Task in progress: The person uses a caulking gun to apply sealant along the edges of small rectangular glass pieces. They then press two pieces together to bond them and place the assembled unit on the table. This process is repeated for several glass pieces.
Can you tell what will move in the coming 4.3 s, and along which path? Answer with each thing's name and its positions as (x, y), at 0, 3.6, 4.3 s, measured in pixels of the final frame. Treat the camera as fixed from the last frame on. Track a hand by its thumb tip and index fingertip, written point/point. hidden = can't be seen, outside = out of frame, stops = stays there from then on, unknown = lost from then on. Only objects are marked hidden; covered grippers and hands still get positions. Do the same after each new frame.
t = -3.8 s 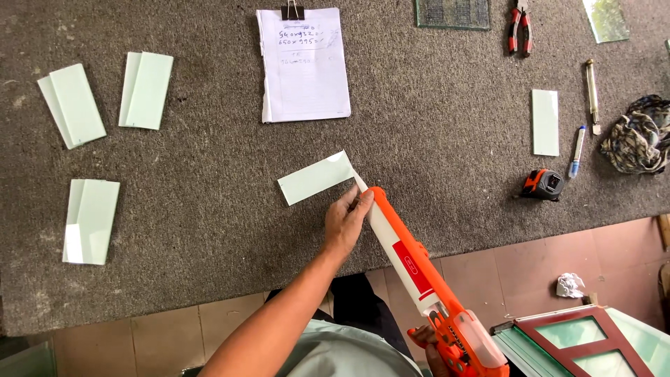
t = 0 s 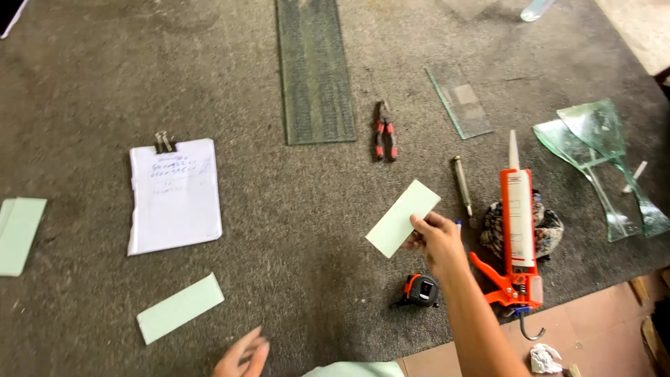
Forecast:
pale green rectangular glass piece: (403, 218) (225, 343) (193, 345)
left hand: (266, 336)/(262, 326) (199, 367)/(198, 357) (166, 367)/(167, 357)
right hand: (411, 218)/(408, 217) (519, 241)/(524, 239) (275, 325)/(274, 329)

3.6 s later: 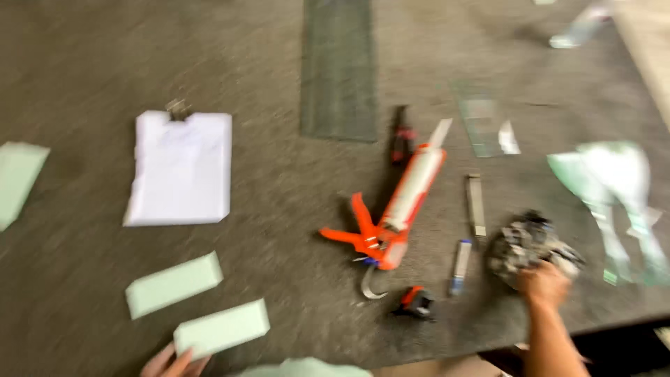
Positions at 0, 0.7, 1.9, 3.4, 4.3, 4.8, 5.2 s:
pale green rectangular glass piece: (222, 329) (206, 325) (184, 306) (184, 298) stops
left hand: (193, 350)/(192, 339) (163, 348)/(164, 337) (135, 329)/(135, 313) (146, 323)/(142, 306) (154, 326)/(143, 307) (150, 317)/(139, 303) (149, 306)/(139, 303)
right hand: (524, 268)/(530, 267) (279, 320)/(278, 324) (223, 310)/(228, 304) (220, 298)/(224, 294) stops

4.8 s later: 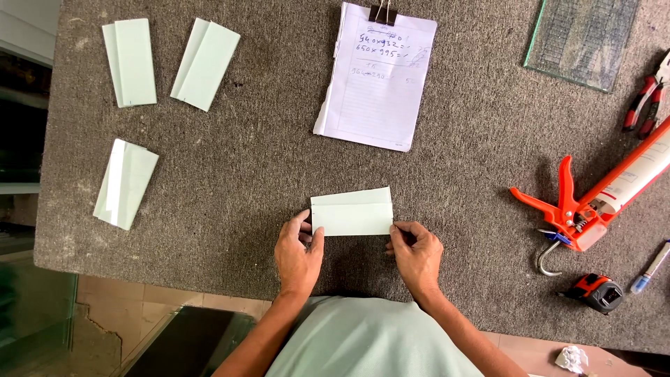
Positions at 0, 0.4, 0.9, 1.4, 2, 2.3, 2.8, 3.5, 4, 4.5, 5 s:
left hand: (319, 229)/(305, 212) (318, 218)/(306, 211) stops
right hand: (394, 231)/(393, 229) (394, 231)/(392, 229) (394, 229)/(393, 227) (394, 228)/(394, 227) (394, 228)/(395, 228) (399, 213)/(402, 214) (398, 209)/(399, 209) stops

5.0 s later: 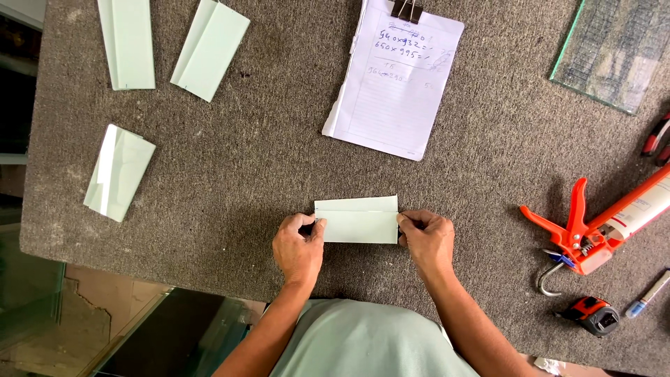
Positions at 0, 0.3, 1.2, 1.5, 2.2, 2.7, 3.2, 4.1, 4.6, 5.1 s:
left hand: (322, 222)/(315, 221) (323, 221)/(308, 213) (314, 222)/(299, 210) (312, 226)/(299, 208) (312, 223)/(302, 206) (314, 221)/(302, 206) (214, 255)/(155, 262) (325, 167)/(315, 148) (252, 190)/(238, 185) (244, 240)/(221, 216)
right hand: (403, 219)/(402, 219) (402, 219)/(402, 219) (405, 219)/(403, 217) (403, 218)/(402, 216) (406, 220)/(406, 217) (406, 221)/(406, 217) (438, 240)/(432, 232) (457, 281)/(455, 273) (433, 253)/(416, 254) (424, 220)/(399, 228)

